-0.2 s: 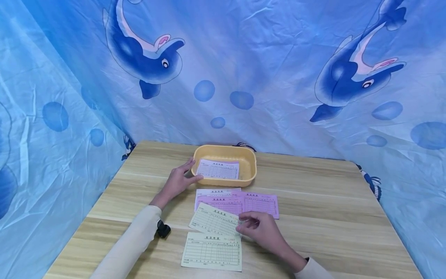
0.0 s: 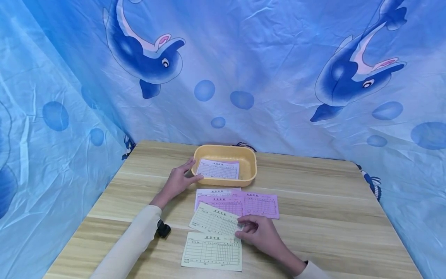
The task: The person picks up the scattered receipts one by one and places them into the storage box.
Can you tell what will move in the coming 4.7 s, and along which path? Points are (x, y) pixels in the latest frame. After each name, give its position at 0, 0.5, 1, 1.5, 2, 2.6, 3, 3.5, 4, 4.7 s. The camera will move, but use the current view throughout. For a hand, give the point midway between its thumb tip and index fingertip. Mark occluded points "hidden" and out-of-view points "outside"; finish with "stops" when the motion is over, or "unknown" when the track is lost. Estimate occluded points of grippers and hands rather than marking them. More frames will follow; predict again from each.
pale green receipt: (213, 251) (213, 251) (213, 251) (215, 245) (216, 243) (219, 233) (219, 217) (222, 191) (224, 166) (223, 158)
right hand: (233, 232) (231, 239) (230, 242) (231, 241) (233, 235) (236, 223) (238, 208) (242, 184) (244, 160) (238, 151)

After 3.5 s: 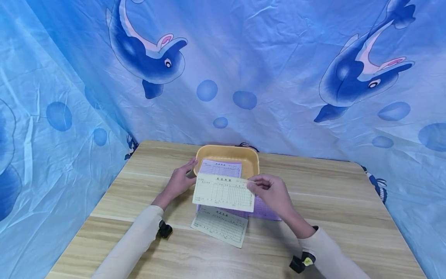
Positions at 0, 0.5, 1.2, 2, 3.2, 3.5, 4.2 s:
pale green receipt: (224, 192) (226, 167) (225, 158) (220, 167) stops
right hand: (245, 185) (247, 161) (241, 152) (232, 158) (242, 154) (247, 164) (241, 207)

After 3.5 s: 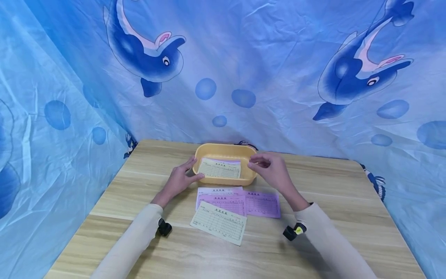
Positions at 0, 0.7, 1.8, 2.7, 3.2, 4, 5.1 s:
pale green receipt: (219, 222) (219, 222) (219, 222) (220, 224) (221, 221) (222, 193) (223, 155)
right hand: (245, 163) (240, 205) (237, 222) (238, 216) (240, 209) (242, 181) (240, 149)

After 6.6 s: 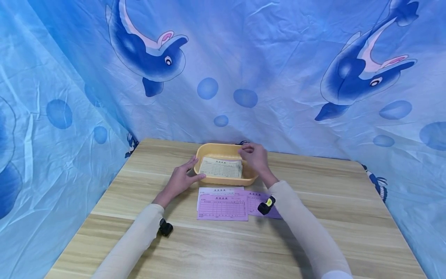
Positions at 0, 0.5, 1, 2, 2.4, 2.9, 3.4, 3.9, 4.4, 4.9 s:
pink receipt: (223, 208) (223, 208) (223, 208) (223, 208) (223, 208) (221, 209) (222, 208) (223, 205) (227, 202) (231, 196)
right hand: (236, 150) (239, 154) (240, 177) (240, 199) (238, 200) (238, 202) (239, 201) (240, 200) (245, 195) (247, 188)

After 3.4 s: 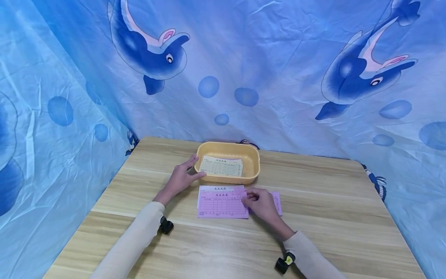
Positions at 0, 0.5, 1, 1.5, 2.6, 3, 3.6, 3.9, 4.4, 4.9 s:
pink receipt: (223, 205) (224, 203) (228, 200) (231, 193) (232, 161) (228, 153) (223, 157) (221, 162) (221, 166) (221, 166)
right hand: (239, 199) (241, 198) (245, 194) (248, 186) (250, 155) (245, 149) (237, 152) (233, 155) (237, 153) (251, 152)

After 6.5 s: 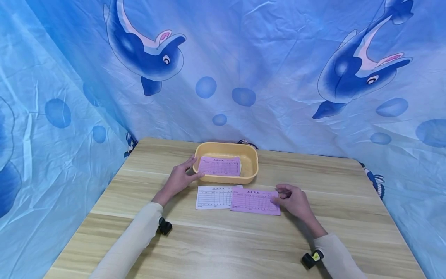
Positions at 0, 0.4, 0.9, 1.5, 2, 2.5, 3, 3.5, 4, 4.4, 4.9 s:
pink receipt: (256, 201) (256, 202) (257, 202) (258, 200) (259, 198) (259, 191) (258, 182) (253, 167) (238, 155) (228, 153) (219, 158)
right hand: (271, 195) (272, 196) (272, 198) (274, 197) (275, 193) (277, 185) (277, 177) (272, 163) (256, 153) (244, 150) (235, 153)

